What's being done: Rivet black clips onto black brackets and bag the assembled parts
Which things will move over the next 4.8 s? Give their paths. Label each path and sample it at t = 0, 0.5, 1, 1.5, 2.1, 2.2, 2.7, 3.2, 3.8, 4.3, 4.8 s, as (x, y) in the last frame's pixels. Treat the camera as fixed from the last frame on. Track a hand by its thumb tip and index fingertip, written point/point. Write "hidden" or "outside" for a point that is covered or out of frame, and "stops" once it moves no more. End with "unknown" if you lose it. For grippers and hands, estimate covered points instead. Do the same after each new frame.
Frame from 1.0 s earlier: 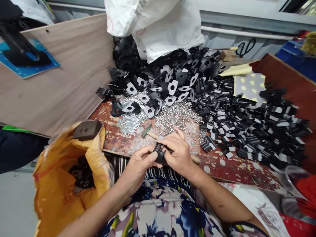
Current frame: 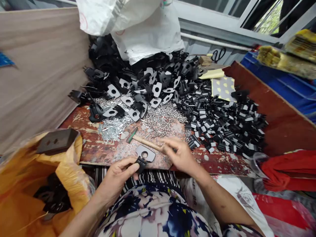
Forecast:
wooden-handled hammer with green head: (151, 144) (151, 144) (151, 144) (151, 144) (151, 144) (151, 144) (151, 144) (151, 144) (151, 144) (147, 146) (141, 151)
black bracket with round hole: (145, 157) (147, 156) (147, 157) (144, 155) (135, 155) (131, 154) (121, 154) (117, 157) (116, 155) (96, 177) (107, 170)
small black clip: (141, 166) (143, 165) (142, 166) (140, 162) (131, 163) (127, 162) (114, 163) (117, 166) (110, 170) (90, 172) (106, 164)
left hand: (141, 164)/(141, 168) (143, 162)/(138, 168) (144, 162)/(138, 169) (143, 159)/(139, 166) (134, 160)/(128, 171) (130, 160)/(125, 169) (112, 159)/(115, 163) (116, 154)/(122, 156) (113, 156)/(109, 168) (89, 173)/(97, 166) (103, 159)/(107, 170)
right hand: (165, 146)/(158, 143) (178, 133)/(175, 133) (173, 124)/(172, 127) (169, 126)/(166, 127) (145, 150)/(135, 145) (143, 139)/(141, 142) (146, 128)/(137, 126) (125, 155)/(116, 151) (117, 167)/(123, 173) (148, 152)/(153, 149) (153, 162)/(140, 150)

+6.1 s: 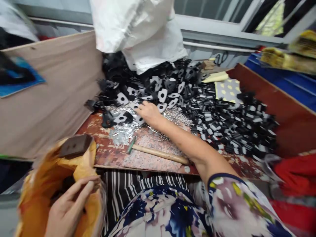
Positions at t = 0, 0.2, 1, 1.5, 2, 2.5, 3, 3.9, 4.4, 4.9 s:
black bracket with round hole: (140, 119) (136, 138) (160, 174) (156, 172) (167, 157) (159, 157) (142, 156) (144, 156) (150, 159) (154, 159)
small black clip: hidden hidden (201, 149) (200, 149) (171, 162) (159, 165) (139, 164) (142, 162) (147, 165) hidden
left hand: (94, 182)/(98, 181) (112, 159)/(110, 144) (160, 174)/(157, 174) (150, 167)/(152, 171) (172, 159)/(173, 164) (160, 163)/(162, 166) (140, 164)/(141, 165) (145, 162)/(144, 162) (150, 164)/(148, 170) (155, 167)/(150, 175)
right hand: (139, 109)/(138, 110) (145, 121)/(132, 118) (207, 146)/(199, 143) (207, 151)/(198, 147) (174, 153)/(166, 151) (164, 163)/(153, 154) (177, 130)/(173, 128) (188, 136)/(183, 136) (173, 143)/(170, 147) unknown

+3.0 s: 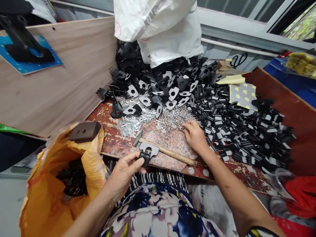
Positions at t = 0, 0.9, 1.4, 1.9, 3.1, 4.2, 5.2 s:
wooden-handled hammer with green head: (163, 151) (163, 151) (163, 151) (163, 151) (163, 151) (158, 149) (153, 156)
black bracket with round hole: (148, 151) (151, 151) (157, 155) (162, 155) (150, 150) (124, 168) (126, 164)
small black clip: (145, 159) (148, 158) (153, 161) hidden (147, 161) (122, 160) (125, 157)
left hand: (147, 159)/(147, 160) (152, 158)/(149, 157) (156, 161)/(153, 166) (160, 164)/(154, 171) (146, 150)/(148, 156) (120, 156)/(125, 157) (122, 150)/(125, 160)
right hand: (185, 130)/(180, 128) (195, 138)/(190, 137) (180, 143)/(177, 146) unknown

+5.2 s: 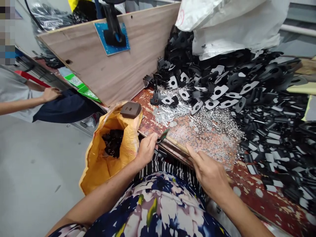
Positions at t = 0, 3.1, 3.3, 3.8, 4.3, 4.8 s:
wooden-handled hammer with green head: (185, 151) (203, 148) stops
black bracket with round hole: (197, 107) (176, 152) (190, 154) (193, 155) (184, 152) (192, 150)
small black clip: hidden (258, 148) (248, 151) (205, 164) (190, 158) (191, 158)
left hand: (157, 135)/(158, 144) (189, 156)/(183, 153) (207, 164)/(199, 162) (207, 163)/(204, 166) (192, 157)/(186, 160) (208, 160)/(194, 164)
right hand: (201, 160)/(194, 145) (259, 154)/(251, 147) (252, 156)/(241, 148) (209, 163)/(205, 152) (215, 140)/(209, 139) (209, 164)/(206, 164)

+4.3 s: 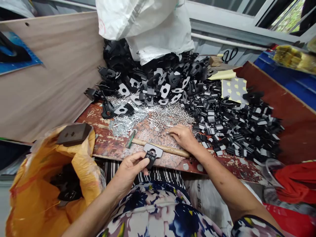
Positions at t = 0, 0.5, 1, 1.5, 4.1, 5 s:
wooden-handled hammer with green head: (159, 147) (159, 147) (159, 147) (159, 147) (151, 144) (154, 146)
black bracket with round hole: (153, 153) (158, 148) (155, 152) (146, 148) (90, 183) (117, 162)
small black clip: (150, 161) (150, 160) (150, 159) (141, 155) hidden (116, 157)
left hand: (150, 159)/(148, 164) (162, 155)/(152, 165) (155, 161)/(145, 166) (142, 152)/(140, 159) (89, 167)/(102, 167) (111, 153)/(115, 164)
right hand: (172, 132)/(168, 134) (162, 160)/(160, 160) (165, 129)/(166, 133) (168, 135)/(161, 135) (156, 153)/(161, 149) (160, 155)/(149, 144)

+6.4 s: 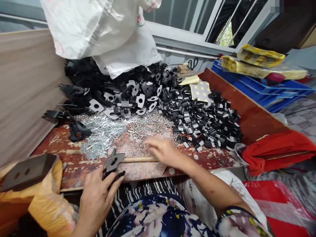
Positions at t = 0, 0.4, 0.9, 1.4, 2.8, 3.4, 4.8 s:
black bracket with round hole: (114, 163) (103, 163) (102, 168) (138, 166) (128, 163) (135, 171) (118, 166)
small black clip: hidden (176, 127) (158, 141) (138, 176) (129, 174) (132, 186) (102, 184)
left hand: (121, 176)/(119, 176) (107, 174)/(107, 173) (97, 177)/(97, 172) (138, 175)/(140, 174) (134, 177)/(131, 180) (141, 182)/(133, 192) (99, 170)/(108, 173)
right hand: (152, 149)/(143, 146) (180, 129)/(174, 128) (160, 141)/(155, 141) (145, 160)/(137, 161) (145, 167)/(147, 168) (140, 182)/(143, 182) (111, 178)/(100, 184)

